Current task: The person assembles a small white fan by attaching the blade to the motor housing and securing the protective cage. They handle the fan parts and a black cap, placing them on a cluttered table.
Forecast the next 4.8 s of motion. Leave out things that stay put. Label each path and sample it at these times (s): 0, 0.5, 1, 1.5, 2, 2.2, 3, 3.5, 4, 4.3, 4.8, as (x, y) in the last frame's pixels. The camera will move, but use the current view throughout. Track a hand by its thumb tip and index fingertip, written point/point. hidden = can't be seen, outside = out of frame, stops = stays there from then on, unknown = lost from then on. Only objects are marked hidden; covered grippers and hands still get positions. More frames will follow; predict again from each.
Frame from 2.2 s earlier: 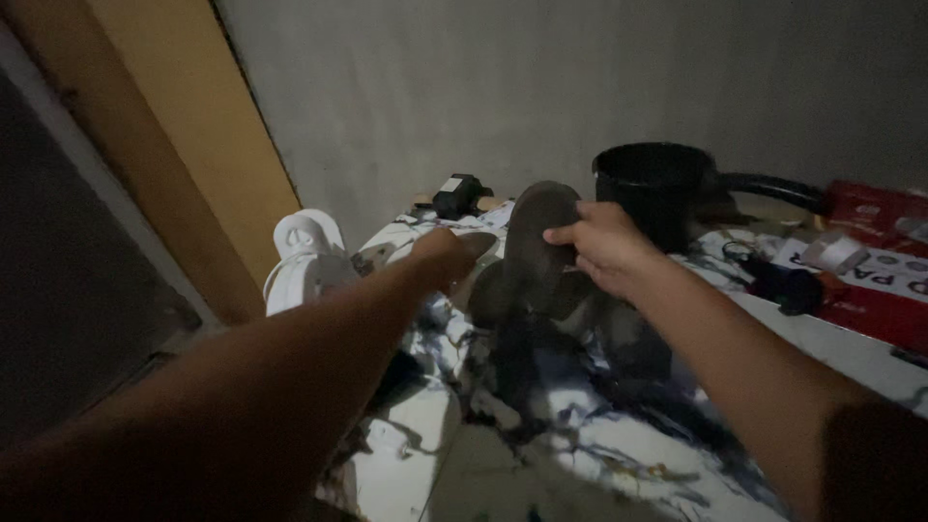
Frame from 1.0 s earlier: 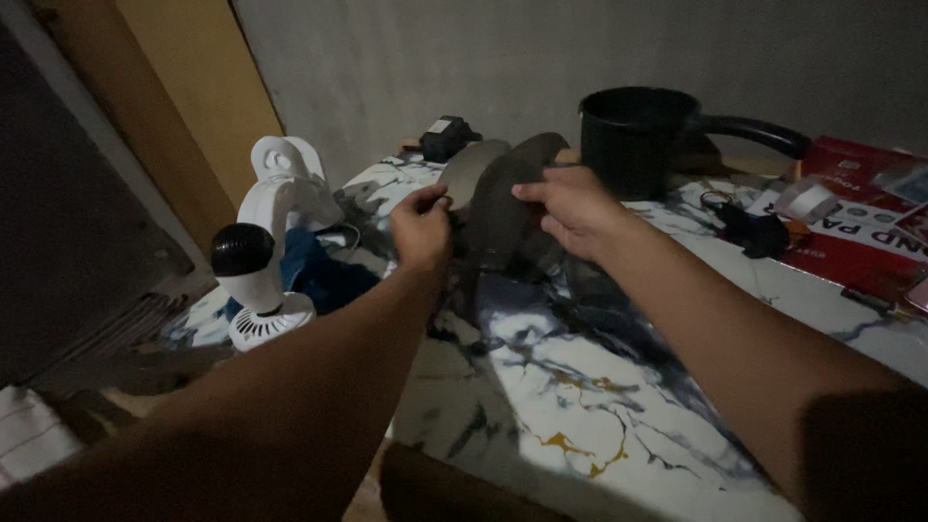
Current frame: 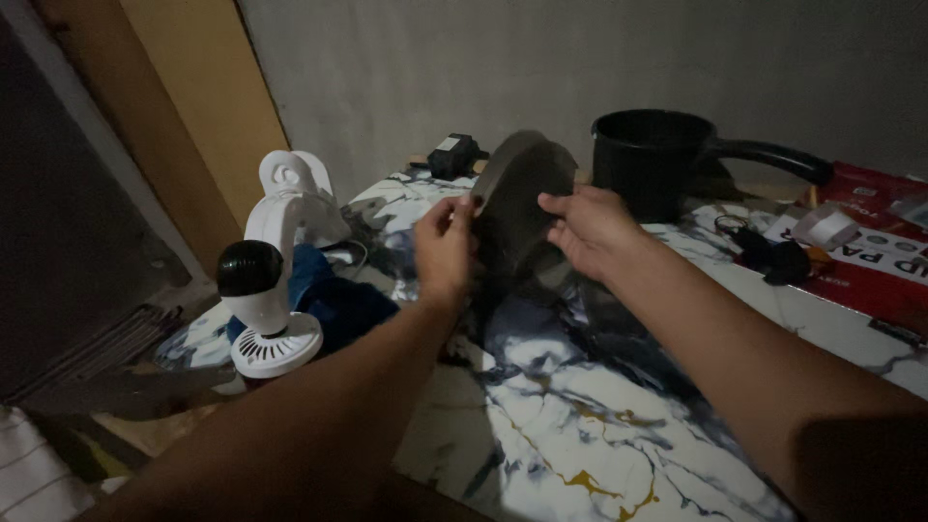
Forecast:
translucent gray fan blade: (525, 206) (526, 205) (522, 180) (575, 117) (564, 160) (546, 163) (577, 154) (596, 154) (558, 198) (547, 202) (538, 183)
translucent gray fan blade: (497, 177) (516, 193) (515, 173) (569, 118) (560, 160) (543, 163) (574, 154) (594, 154) (555, 198) (544, 202) (535, 182)
left hand: (468, 199)/(479, 208) (503, 201)/(506, 221) (508, 217)/(502, 223) (513, 207)/(515, 217) (526, 211)/(527, 242) (515, 211)/(522, 237) (505, 202)/(512, 234) (522, 223)/(489, 209) (489, 236)/(462, 222) (475, 205)/(468, 208) (507, 195)/(508, 198)
right hand: (545, 197)/(544, 194) (547, 187)/(539, 190) (525, 189)/(511, 191) (583, 123)/(586, 119) (572, 151)/(560, 158) (547, 167)/(535, 164) (566, 156)/(555, 162) (597, 159)/(585, 164) (561, 192)/(553, 196) (547, 198)/(537, 198) (535, 200)/(522, 201)

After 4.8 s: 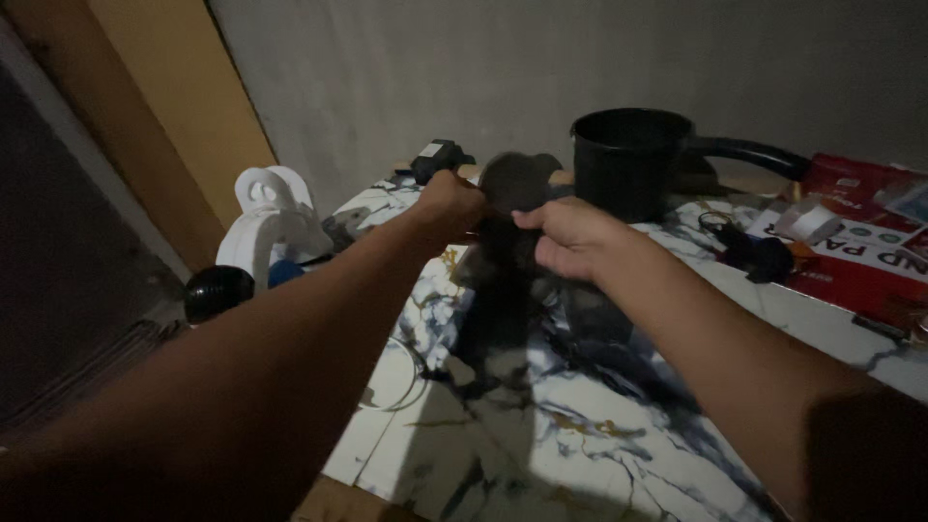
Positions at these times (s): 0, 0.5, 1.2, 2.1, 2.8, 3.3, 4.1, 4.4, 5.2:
small white clip fan: (254, 244) (254, 244) (254, 244) (254, 244) (261, 290) (288, 159) (353, 154) (349, 150) (327, 112)
translucent gray fan blade: (510, 196) (432, 227) (422, 255) stops
translucent gray fan blade: (508, 196) (432, 227) (422, 255) stops
translucent gray fan blade: hidden hidden hidden (241, 518) (241, 518) (245, 422) (327, 418) (280, 392) (133, 267)
left hand: (489, 204)/(491, 206) (423, 224)/(413, 221) (435, 210)/(422, 212) (261, 123)/(269, 137) (293, 243)/(315, 257) (297, 97)/(327, 123) (436, 273)/(436, 289) (395, 265)/(391, 283) (297, 137)/(248, 93)
right hand: (516, 209)/(504, 210) (533, 196)/(530, 211) (516, 196)/(515, 210) (327, 229)/(329, 244) (254, 260)/(260, 281) (282, 96)/(294, 116) (384, 110)/(380, 131) (364, 106)/(370, 130) (339, 146)/(357, 138)

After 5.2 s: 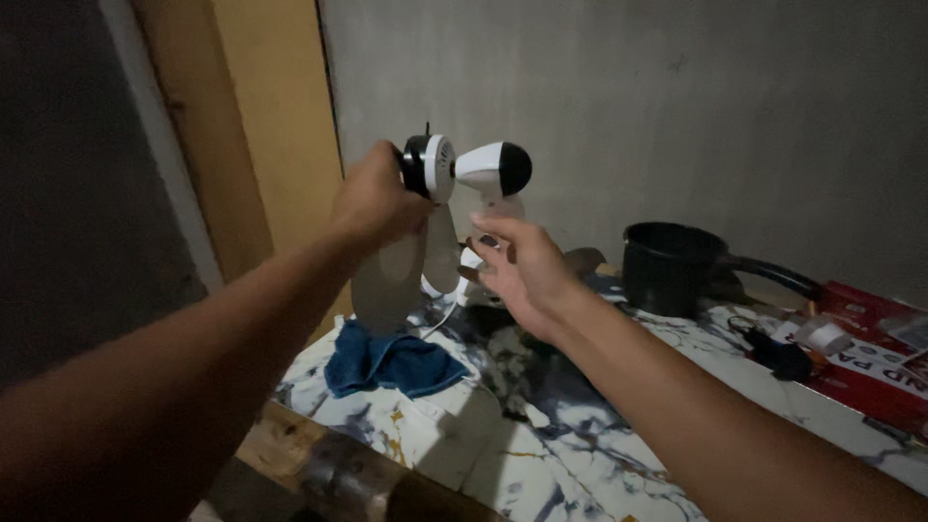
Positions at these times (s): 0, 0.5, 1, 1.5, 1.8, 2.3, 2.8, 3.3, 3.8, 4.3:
small white clip fan: (481, 196) (493, 201) (508, 280) (513, 319) (507, 312) (511, 306) (515, 306) (518, 218) (432, 234) (419, 307)
translucent gray fan blade: (389, 276) (384, 284) (341, 239) hidden hidden hidden hidden hidden hidden hidden
left hand: (431, 206)/(400, 171) (436, 193)/(420, 154) (470, 234)/(468, 211) (460, 302)/(454, 289) (449, 291)/(448, 286) (459, 289)/(460, 278) (457, 294)/(462, 284) (466, 183)/(466, 191) (396, 191)/(385, 194) (412, 307)/(408, 305)
right hand: (480, 218)/(470, 212) (528, 212)/(531, 246) (487, 268)/(480, 219) (490, 333)/(488, 270) (494, 343)/(475, 261) (498, 318)/(478, 263) (499, 316)/(479, 271) (509, 220)/(486, 169) (430, 220)/(404, 171) (459, 325)/(419, 269)

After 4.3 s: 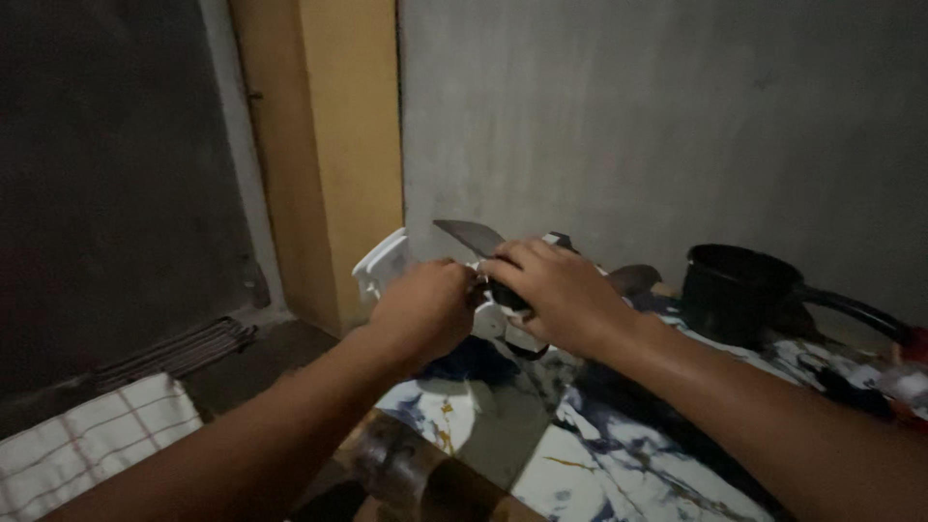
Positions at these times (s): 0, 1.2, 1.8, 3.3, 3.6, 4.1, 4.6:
translucent gray fan blade: hidden (533, 418) (557, 400) (546, 388) stops
left hand: (471, 301)/(466, 299) (551, 323)/(551, 358) (560, 314)/(583, 331) (561, 320)/(562, 351) (564, 318)/(563, 348) stops
right hand: (516, 324)/(481, 264) (492, 292)/(516, 293) (512, 286)/(524, 295) (513, 280)/(527, 295) (513, 282)/(528, 297) (516, 283)/(530, 298) (519, 279)/(531, 286)

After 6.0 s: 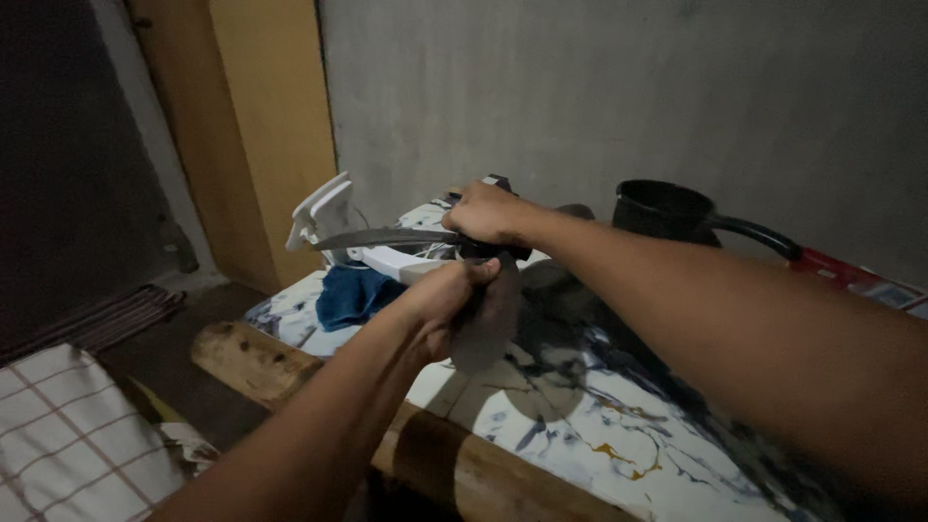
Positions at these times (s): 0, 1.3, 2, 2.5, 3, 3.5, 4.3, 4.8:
small white clip fan: (406, 261) (393, 253) (395, 248) (410, 256) (411, 257) (420, 248) (451, 255) (448, 255)
translucent gray fan blade: (486, 322) (477, 307) (468, 297) (480, 303) (477, 303) (538, 419) (509, 368) (526, 369)
left hand: (498, 259)/(494, 282) (497, 248)/(503, 267) (500, 252)/(497, 274) (498, 257)/(503, 276) (500, 254)/(508, 268) (550, 320)/(553, 330) (501, 282)/(509, 300) (514, 290)/(523, 305)
right hand: (451, 225)/(465, 232) (453, 220)/(465, 229) (455, 220)/(461, 225) (455, 221)/(460, 211) (460, 219)/(473, 222) (467, 211)/(483, 221) (494, 205)/(514, 217) (491, 209)/(511, 220)

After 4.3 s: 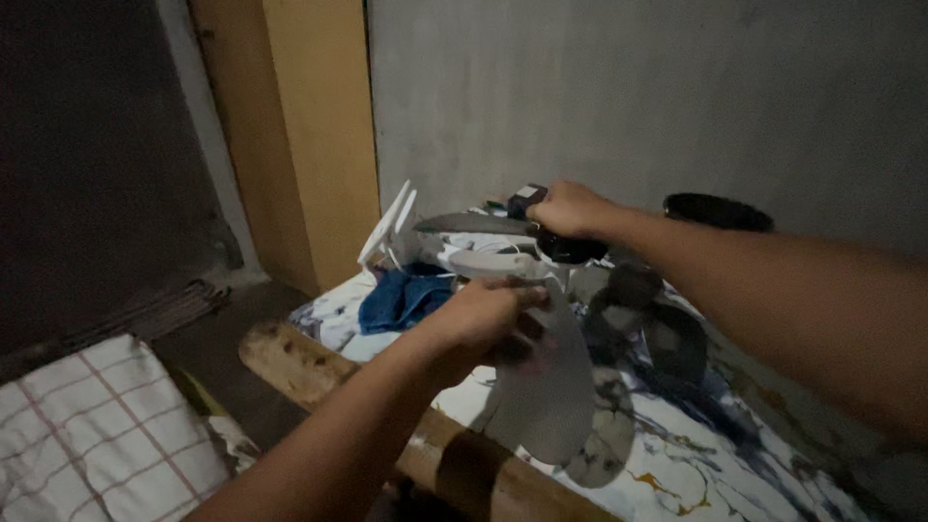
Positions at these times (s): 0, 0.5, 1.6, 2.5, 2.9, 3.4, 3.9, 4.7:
small white clip fan: (490, 262) (486, 262) (477, 263) (505, 280) stops
translucent gray fan blade: (545, 380) (563, 381) (588, 393) (573, 367) (631, 207) (655, 255) (618, 284) (624, 293)
left hand: (540, 293)/(547, 310) (553, 301)/(561, 317) (570, 303)/(582, 324) (572, 271)/(576, 281) (605, 124)/(605, 137) (532, 236)/(534, 232) (539, 268)/(526, 269) (504, 311)/(501, 305)
right hand: (532, 213)/(552, 226) (529, 217)/(549, 229) (521, 224)/(537, 230) (562, 193)/(569, 212) (636, 104)/(607, 134) (625, 216)/(623, 210) (575, 270)/(570, 276) (588, 293)/(583, 298)

